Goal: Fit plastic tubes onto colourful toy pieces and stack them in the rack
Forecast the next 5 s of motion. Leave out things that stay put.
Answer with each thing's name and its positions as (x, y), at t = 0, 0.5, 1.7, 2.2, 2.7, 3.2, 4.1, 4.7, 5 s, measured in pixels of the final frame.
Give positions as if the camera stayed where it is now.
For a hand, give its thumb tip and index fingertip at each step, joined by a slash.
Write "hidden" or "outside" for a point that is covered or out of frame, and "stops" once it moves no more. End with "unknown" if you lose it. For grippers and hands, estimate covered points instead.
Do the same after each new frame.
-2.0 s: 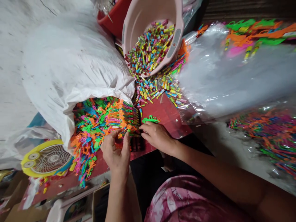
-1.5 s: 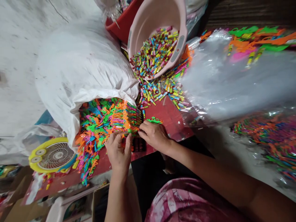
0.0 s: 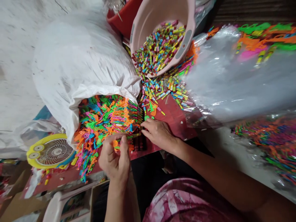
dark rack of stacked toy pieces: (134, 120) (134, 120) (133, 119) (130, 121) (130, 121) (130, 123) (129, 129) stops
pink and green toy pieces: hidden (149, 135) (162, 102) stops
orange and blue toy pieces: hidden hidden hidden (126, 139) (128, 146) (145, 124) hidden hidden hidden
left hand: (126, 140)/(125, 137) (141, 135)/(141, 133) (131, 124)/(125, 124) (120, 133)/(117, 133) (125, 142)/(125, 140) (128, 128)/(126, 124) (144, 151)/(145, 144) (148, 147)/(148, 140) (147, 147)/(150, 144)
right hand: (143, 130)/(141, 128) (156, 139)/(147, 136) (142, 130)/(141, 128) (139, 136)/(139, 136) (140, 143)/(140, 145) (154, 128)/(153, 129) (141, 132)/(141, 132) (137, 132)/(139, 133) (137, 132)/(140, 131)

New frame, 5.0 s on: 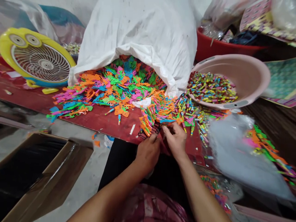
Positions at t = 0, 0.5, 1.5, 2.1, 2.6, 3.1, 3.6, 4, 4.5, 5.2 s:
dark rack of stacked toy pieces: (156, 117) (157, 116) (157, 116) (158, 116) (160, 111) (166, 110) (171, 115) (171, 113) (169, 113) (183, 117)
left hand: (158, 144)/(159, 143) (158, 144)/(159, 144) (160, 144)/(160, 140) (159, 145)/(160, 139) (156, 133)/(159, 127) (170, 123)/(165, 118) (171, 121)/(164, 115) (170, 119)/(164, 116) (168, 118)/(162, 116) (176, 128)/(175, 118)
right hand: (165, 127)/(165, 128) (163, 128)/(163, 129) (163, 126)/(166, 131) (162, 127)/(163, 129) (162, 127)/(161, 128) (163, 128)/(160, 125) (166, 132)/(164, 128) (161, 126)/(161, 127) (163, 125)/(158, 125) (196, 130)/(197, 128)

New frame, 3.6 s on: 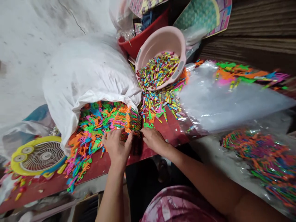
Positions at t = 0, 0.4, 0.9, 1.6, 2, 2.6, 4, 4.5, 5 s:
dark rack of stacked toy pieces: (132, 125) (132, 123) (132, 124) (129, 127) (128, 128) (128, 128) (130, 125) (132, 122) (132, 122)
pink and green toy pieces: (160, 111) (160, 111) (160, 111) (160, 111) (161, 113) (134, 146) (127, 140) hidden hidden
left hand: (132, 131)/(126, 130) (130, 131)/(128, 130) (129, 130)/(127, 131) (133, 137)/(127, 130) (162, 146)/(165, 142) (144, 150)/(141, 147) (133, 140)/(130, 141) (133, 139)/(132, 141) (134, 139)/(135, 142)
right hand: (145, 137)/(141, 135) (136, 137)/(139, 136) (137, 134)/(137, 135) (162, 117)/(164, 114) (168, 117)/(168, 117) (146, 147)/(143, 147) (150, 128)/(146, 128) (147, 117)/(144, 118) (149, 119)/(146, 121)

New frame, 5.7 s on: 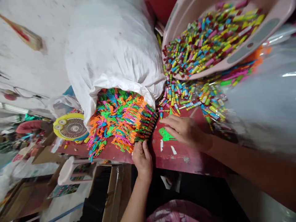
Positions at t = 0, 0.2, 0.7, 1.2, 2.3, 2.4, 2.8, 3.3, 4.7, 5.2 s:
dark rack of stacked toy pieces: (143, 123) (139, 124) (132, 126) (132, 128) (134, 127) (130, 129) (140, 124) (142, 124) (138, 133) (140, 129)
orange and green toy pieces: (173, 113) (173, 113) (173, 113) (173, 113) (173, 113) (173, 113) (172, 115) (171, 118) (134, 148) (136, 144)
left hand: (145, 143)/(147, 144) (144, 143)/(147, 141) (144, 142)/(148, 139) (144, 143)/(144, 138) (146, 140)/(149, 140) unknown
right hand: (165, 127)/(159, 124) (144, 144)/(138, 126) (134, 140)/(136, 131) (133, 139)/(136, 133) (133, 138)/(135, 134) (133, 138)/(135, 134) (158, 137)/(158, 126) (174, 127)/(172, 123) (150, 159)/(143, 157) (167, 142)/(160, 140)

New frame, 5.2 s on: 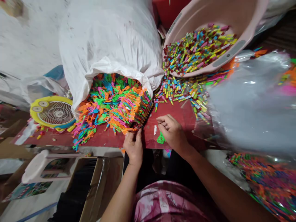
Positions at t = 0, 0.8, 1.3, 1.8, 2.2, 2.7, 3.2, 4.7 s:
dark rack of stacked toy pieces: (140, 111) (142, 109) (142, 110) (141, 110) (141, 110) (142, 110) (142, 110) (136, 117)
left hand: (140, 130)/(140, 131) (139, 127)/(138, 128) (139, 128)/(137, 128) (139, 128)/(137, 131) (139, 128)/(138, 131) (137, 127)/(137, 129) (137, 128)/(137, 128) (155, 136)/(154, 132)
right hand: (162, 124)/(157, 122) (161, 126)/(156, 125) (162, 127)/(157, 125) (163, 127)/(158, 126) (162, 127)/(157, 127) (163, 127)/(158, 127) (163, 127)/(158, 127) (147, 130)/(150, 120)

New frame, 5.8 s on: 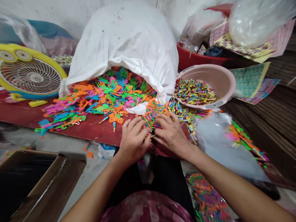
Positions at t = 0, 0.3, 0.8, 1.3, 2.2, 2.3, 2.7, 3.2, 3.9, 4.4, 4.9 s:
dark rack of stacked toy pieces: (154, 117) (155, 117) (155, 116) (161, 120) (160, 120) (160, 120) (161, 120) (160, 119) (163, 117) (157, 121) (152, 119)
green toy gun piece: (185, 137) (185, 137) (185, 137) (185, 137) (185, 137) (185, 137) (185, 137) (185, 137) (185, 137) (190, 129) (203, 126)
orange toy gun piece: hidden hidden hidden (165, 135) (164, 127) (164, 126) (164, 126) (163, 127) (178, 147) (178, 147) hidden
left hand: (149, 135)/(151, 130) (148, 134)/(149, 132) (151, 136)/(152, 132) (160, 137)/(159, 129) (162, 128)/(159, 126) (163, 128)/(159, 127) (162, 127)/(159, 129) (161, 129)/(157, 130) (161, 128)/(158, 130) (159, 145)/(160, 139) (151, 134)/(147, 129)
right hand: (155, 135)/(156, 136) (155, 134)/(158, 136) (151, 130)/(153, 133) (174, 137)/(173, 133) (156, 135)/(158, 136) (156, 135)/(158, 136) (156, 135)/(157, 137) (156, 135)/(156, 138) (169, 133)/(166, 133) (174, 132)/(172, 133) (164, 140)/(164, 139)

